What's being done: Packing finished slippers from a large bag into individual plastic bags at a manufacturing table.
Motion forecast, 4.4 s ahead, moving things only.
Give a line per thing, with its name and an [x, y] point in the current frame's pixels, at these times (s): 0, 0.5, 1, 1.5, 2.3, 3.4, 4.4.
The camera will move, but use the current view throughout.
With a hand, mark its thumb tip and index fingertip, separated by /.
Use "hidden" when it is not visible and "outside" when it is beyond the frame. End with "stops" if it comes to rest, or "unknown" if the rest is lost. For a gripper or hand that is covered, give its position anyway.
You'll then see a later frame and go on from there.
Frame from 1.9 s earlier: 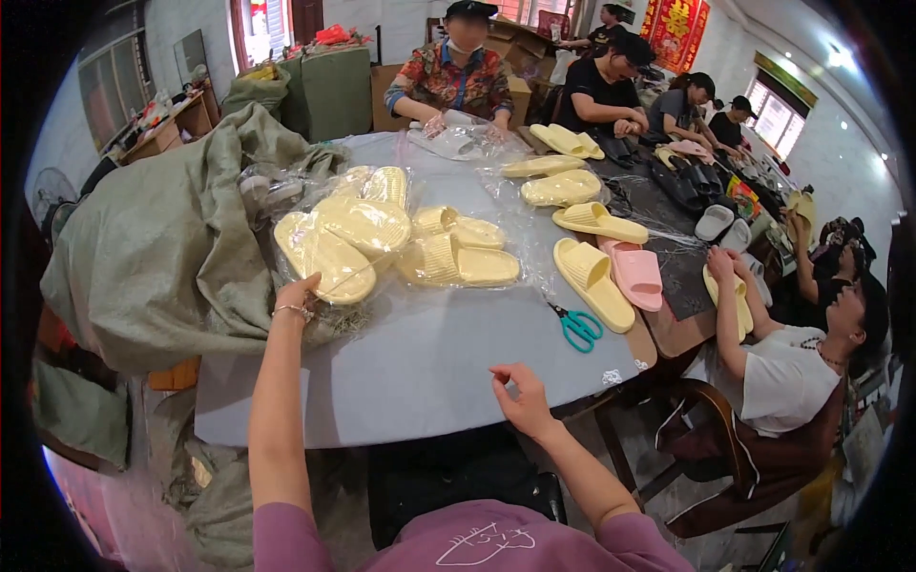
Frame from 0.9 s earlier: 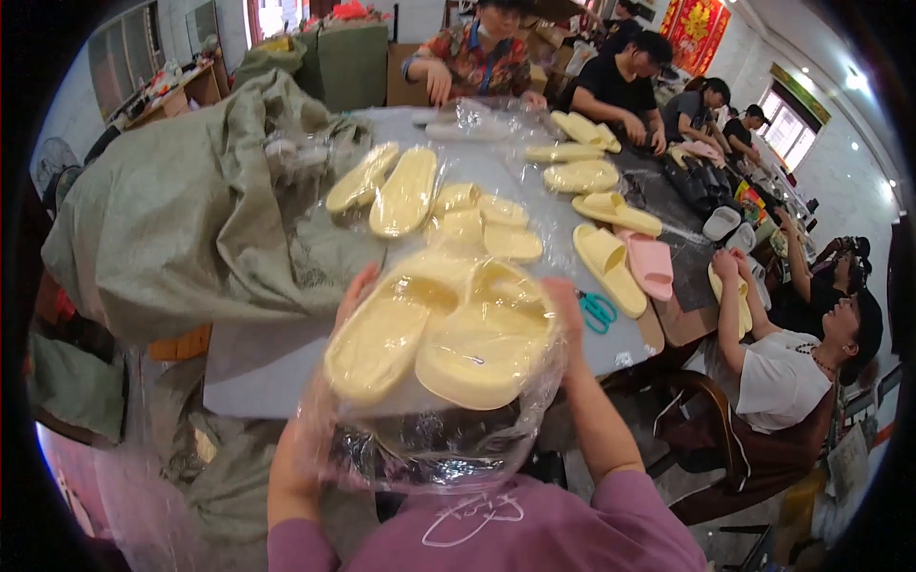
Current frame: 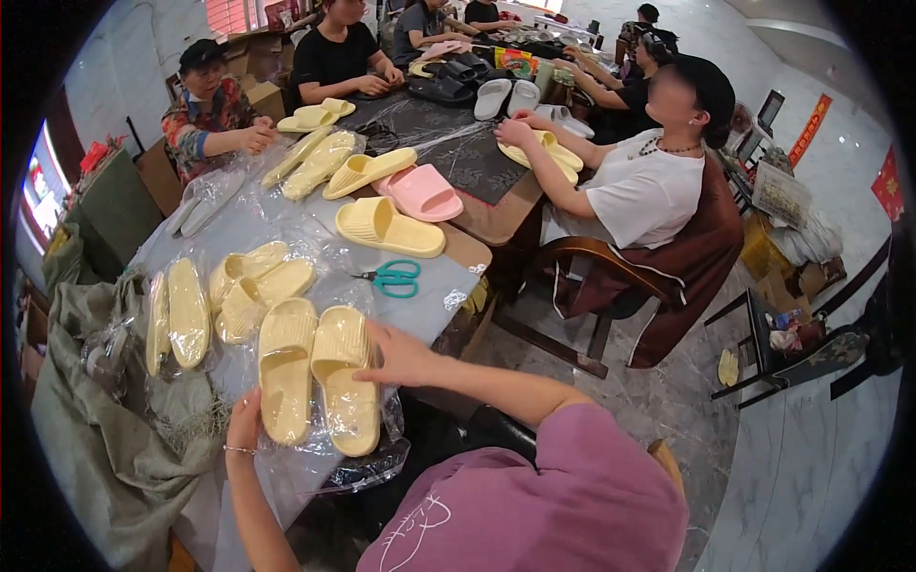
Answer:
pair of yellow ribbed slippers: [318, 372] [254, 394] [285, 402] [285, 402] [289, 408] [339, 360] [315, 387]
clear plastic bag: [322, 389] [271, 394] [290, 403] [297, 393] [291, 398] [298, 406] [292, 432]
left hand: [260, 394]/[267, 390] [275, 466]/[277, 449] [252, 475]/[240, 460] [264, 463]/[244, 447] [221, 444]/[227, 446] [228, 436]/[232, 440] [310, 490]/[283, 471]
right hand: [364, 373]/[372, 322] [268, 355]/[223, 294] [338, 323]/[342, 313] [326, 359]/[321, 366] [286, 426]/[275, 405] [341, 359]/[338, 345] [326, 378]/[317, 370]

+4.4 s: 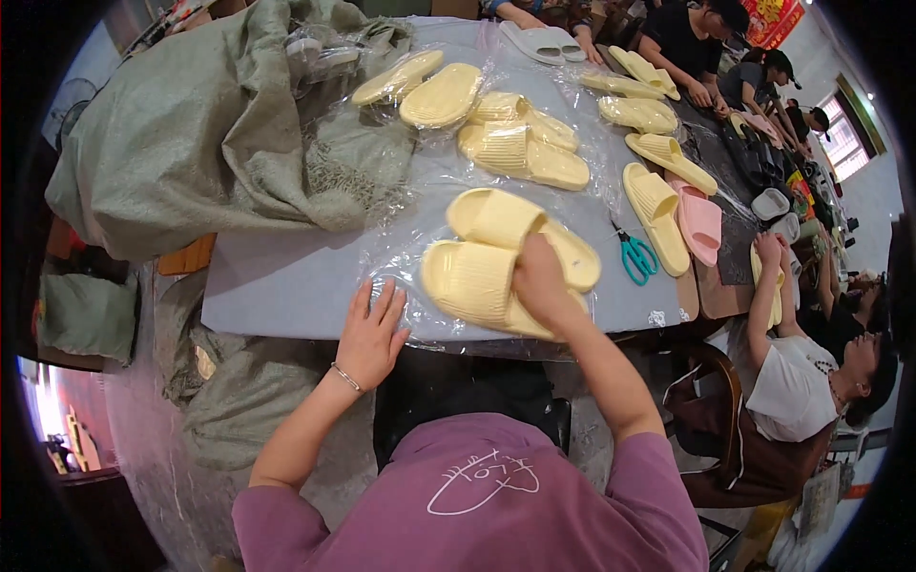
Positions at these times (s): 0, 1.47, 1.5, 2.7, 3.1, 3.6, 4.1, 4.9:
pair of yellow ribbed slippers: [508, 265] [516, 259] [517, 249] [484, 258] [493, 253] stops
clear plastic bag: [437, 272] [433, 264] [429, 261] [481, 259] stops
pair of yellow ribbed slippers: [521, 140] [521, 140] [521, 140] [521, 140] [521, 140] [521, 140] [550, 118] [559, 160]
clear plastic bag: [530, 144] [530, 144] [530, 144] [530, 144] [530, 144] [530, 144] [558, 114] [565, 167]
small white size sticker: [575, 262] [575, 262] [575, 262] [575, 262] [575, 262] [575, 262] [575, 262] [552, 229]
left hand: [403, 332]/[401, 295] [399, 329]/[396, 297] [396, 328]/[393, 297] [400, 296]/[390, 250] [403, 291]/[388, 246] [436, 277]/[419, 224] [452, 277]/[437, 227] [501, 245]/[498, 198]
right hand: [520, 266]/[519, 253] [530, 254]/[528, 231] [531, 248]/[529, 223] [491, 260]/[486, 249] [492, 255]/[491, 239] [599, 166]/[618, 163] [601, 63]/[590, 64] [552, 229]/[553, 226]

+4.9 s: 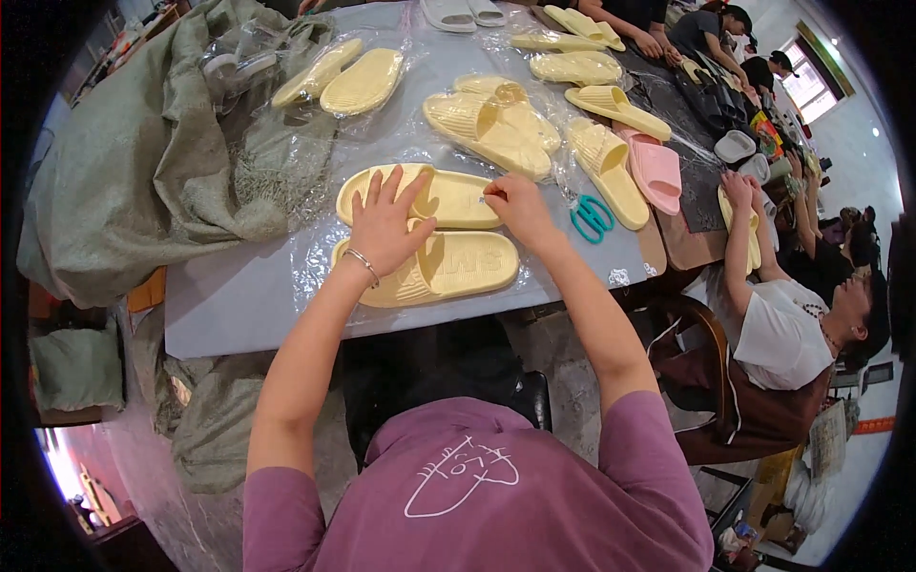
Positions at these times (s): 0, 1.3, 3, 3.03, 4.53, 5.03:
pair of yellow ribbed slippers: [426, 235] [427, 239] [423, 227] [423, 227] [636, 168] [694, 193]
left hand: [431, 225]/[422, 176] [423, 225]/[422, 182] [496, 355]/[514, 349] [497, 356]/[515, 351] [352, 287]/[334, 244] [355, 291]/[332, 250]
right hand: [488, 199]/[490, 196] [495, 215]/[498, 210] [517, 372]/[517, 362] [518, 373]/[519, 363] [645, 205]/[649, 195] [700, 197]/[701, 203]

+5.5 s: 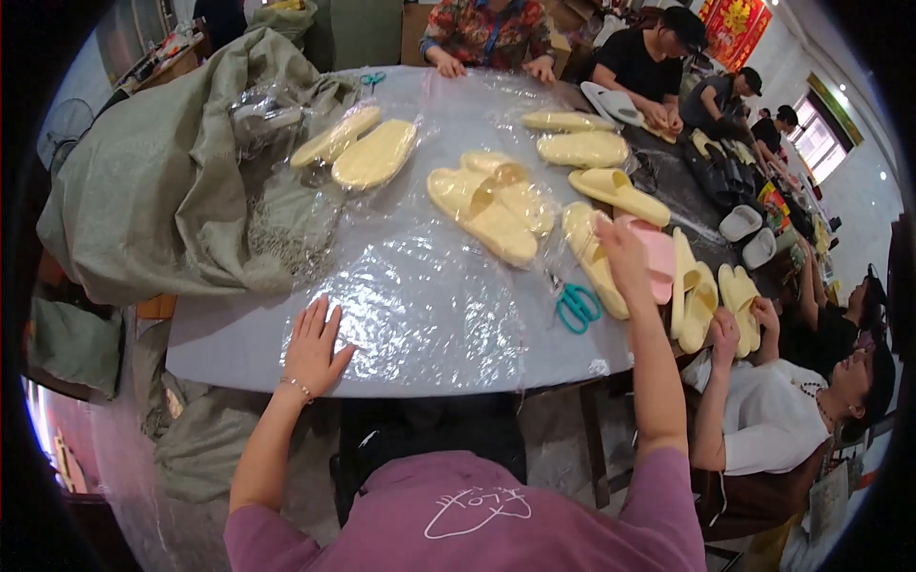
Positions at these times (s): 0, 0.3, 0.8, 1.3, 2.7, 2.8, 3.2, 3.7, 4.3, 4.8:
pair of yellow ribbed slippers: [491, 204] [496, 195] [438, 279] [419, 304] [372, 329] [384, 326] [407, 300] [412, 315] stops
clear plastic bag: [499, 212] [502, 198] [448, 281] [421, 308] [427, 282] [426, 283] [414, 304] stops
right hand: [601, 225]/[603, 235] [531, 152]/[514, 150] [502, 273]/[488, 271] [509, 306]/[486, 299] [390, 328]/[393, 307] [377, 315]/[387, 305] [440, 291]/[452, 264] [539, 298]/[541, 298] [526, 225]/[523, 213] [542, 368]/[549, 338]

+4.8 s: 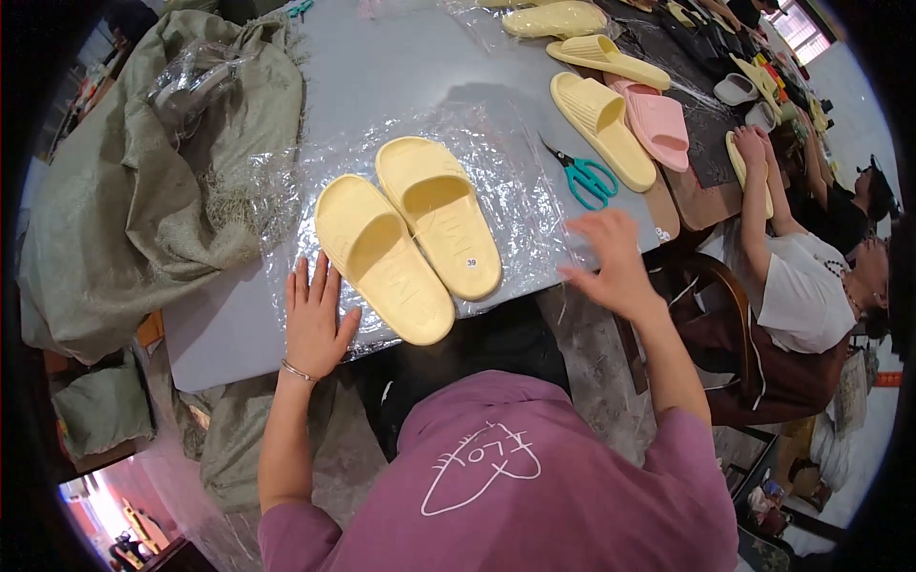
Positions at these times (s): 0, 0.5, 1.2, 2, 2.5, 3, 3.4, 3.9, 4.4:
pair of yellow ribbed slippers: [409, 236] [403, 238] [361, 184] [483, 145] [457, 125] [433, 240] [580, 177] [697, 182] [714, 191]
clear plastic bag: [412, 222] [412, 222] [388, 193] [369, 212] [371, 167] [403, 170] [409, 193] stops
left hand: [355, 309]/[333, 262] [318, 268]/[288, 242] [310, 229]/[287, 195] [296, 238]/[264, 229] [284, 209]/[277, 211] [342, 247]/[304, 214] [347, 277]/[311, 241] stops
right hand: [572, 259]/[574, 223] [416, 238]/[431, 209] [362, 175]/[374, 161] [485, 131]/[499, 129] [484, 120]/[471, 91] [431, 239]/[439, 224] [603, 198]/[600, 180] [708, 173]/[709, 181] [648, 105]/[660, 94]

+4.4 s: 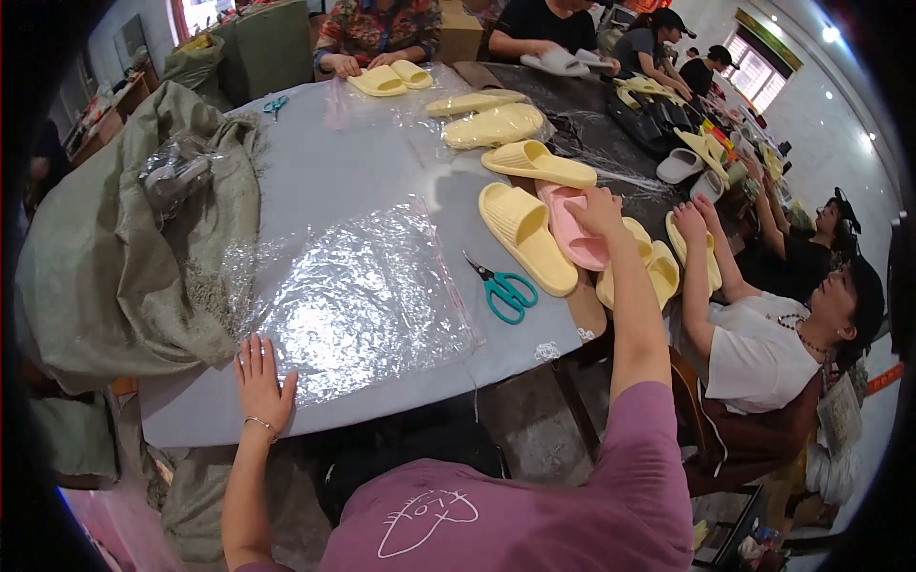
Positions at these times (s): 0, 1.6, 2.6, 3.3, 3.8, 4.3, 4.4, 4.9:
large green woven sack: [136, 250] [136, 250] [125, 259] [114, 248] [114, 264] [118, 269] [118, 283] [107, 264]
pink slipper: [575, 226] [613, 221] stops
left hand: [290, 376]/[262, 341] [241, 340]/[221, 303] [55, 296]/[56, 277] unknown
right hand: [568, 204]/[582, 189] [411, 252]/[403, 234] [243, 265]/[241, 248] [200, 242]/[202, 236] [124, 237]/[123, 227] [91, 302]/[80, 299] [94, 311]/[79, 310] [161, 264]/[162, 267]

